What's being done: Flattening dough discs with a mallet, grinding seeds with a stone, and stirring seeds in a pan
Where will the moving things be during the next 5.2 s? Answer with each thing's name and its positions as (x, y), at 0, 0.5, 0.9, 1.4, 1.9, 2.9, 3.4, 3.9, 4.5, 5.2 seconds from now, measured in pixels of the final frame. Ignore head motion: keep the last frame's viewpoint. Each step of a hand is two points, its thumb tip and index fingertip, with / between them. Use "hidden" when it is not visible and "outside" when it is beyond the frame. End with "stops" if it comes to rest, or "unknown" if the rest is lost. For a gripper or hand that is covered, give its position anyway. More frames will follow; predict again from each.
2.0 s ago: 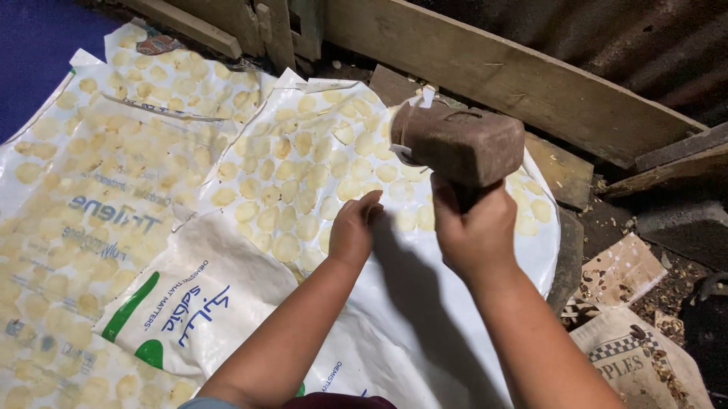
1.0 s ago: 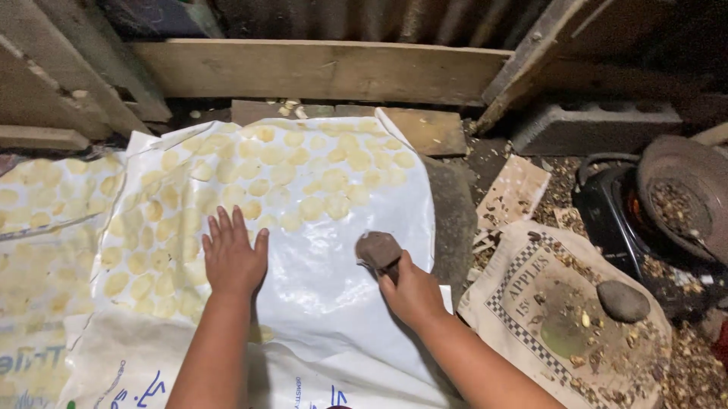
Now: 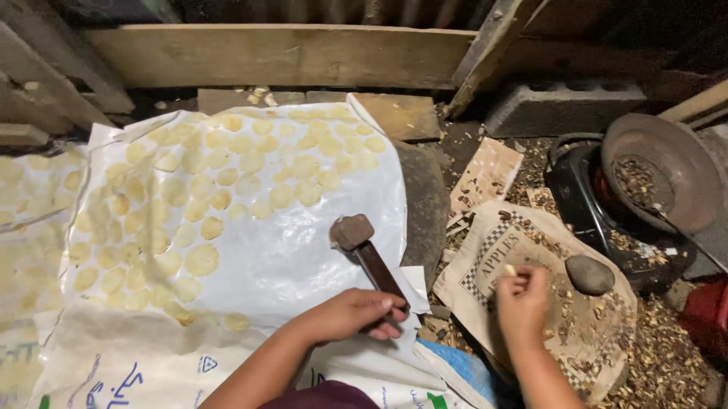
mallet with a block head and dark handle: (359, 244) (358, 235) (347, 211) (251, 171) (356, 217) (336, 217) stops
rounded grey grinding stone: (589, 275) (589, 275) (589, 275) (589, 275) (589, 275) (589, 275) (589, 275) (589, 275) (580, 267) (579, 289)
small pale peeled seed: (510, 270) (254, 241) (218, 185) hidden hidden hidden hidden hidden hidden hidden
left hand: (388, 302)/(402, 307) (266, 247)/(273, 232) (239, 190)/(238, 186) (242, 233)/(243, 226) (245, 241)/(249, 234) (518, 270)/(543, 238) (584, 306)/(576, 284) (567, 225)/(572, 218) (550, 286)/(551, 281) (533, 284)/(536, 276)
right hand: (508, 283)/(517, 276) (358, 265)/(375, 244) (342, 233)/(359, 231) (249, 191)/(271, 183) (353, 244)/(372, 234) (674, 206)/(677, 213) (619, 165)/(623, 169) (645, 164)/(641, 173) (571, 295)/(574, 273) (563, 297)/(564, 273)

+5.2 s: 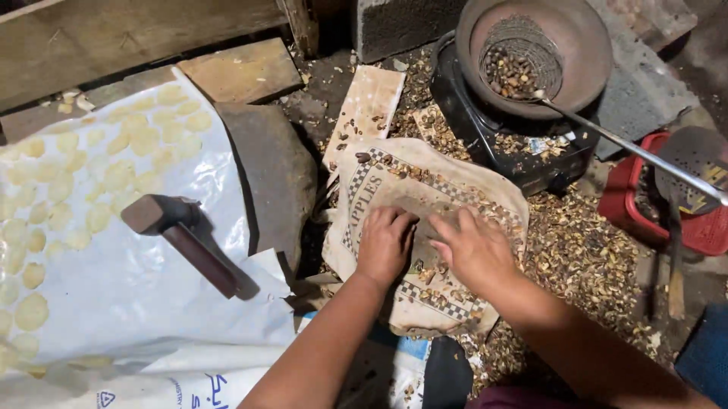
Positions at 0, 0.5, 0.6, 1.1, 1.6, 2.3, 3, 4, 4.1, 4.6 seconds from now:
rounded grey grinding stone: (450, 225) (448, 227) (447, 223) (439, 217) (426, 215) (430, 212) (433, 212) (430, 223) (432, 218) (428, 208)
left hand: (414, 230)/(416, 220) (412, 225)/(410, 220) (415, 228)/(411, 221) (404, 228)/(403, 217) (404, 223)/(398, 219) (400, 227)/(398, 219) (400, 225)/(396, 216) (402, 222)/(397, 218) (405, 224)/(399, 218) (389, 221)/(390, 211)
right hand: (436, 238)/(435, 211) (436, 242)/(435, 218) (437, 235)/(440, 209) (432, 226)/(438, 203) (425, 224)/(422, 200) (428, 225)/(429, 201) (430, 221)/(428, 193) (426, 235)/(421, 209) (425, 230)/(423, 200) (418, 221)/(419, 197)

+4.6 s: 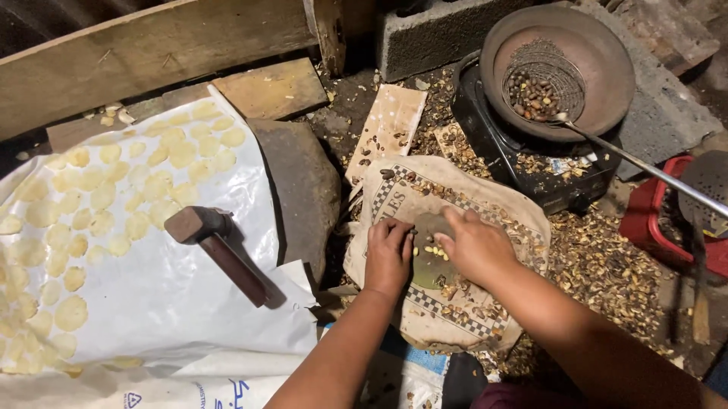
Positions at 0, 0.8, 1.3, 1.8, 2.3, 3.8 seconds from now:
rounded grey grinding stone: (448, 228) (434, 233) (427, 219) (442, 225) (438, 227) (508, 250)
left hand: (410, 239)/(411, 230) (410, 239)/(405, 233) (399, 243)/(401, 232) (410, 234)/(405, 211) (437, 258)/(412, 220) (413, 310)/(413, 288)
right hand: (439, 241)/(440, 217) (432, 243)/(430, 223) (425, 233)/(426, 206) (443, 236)/(443, 209) (437, 236)/(433, 209) (455, 259)/(454, 253)

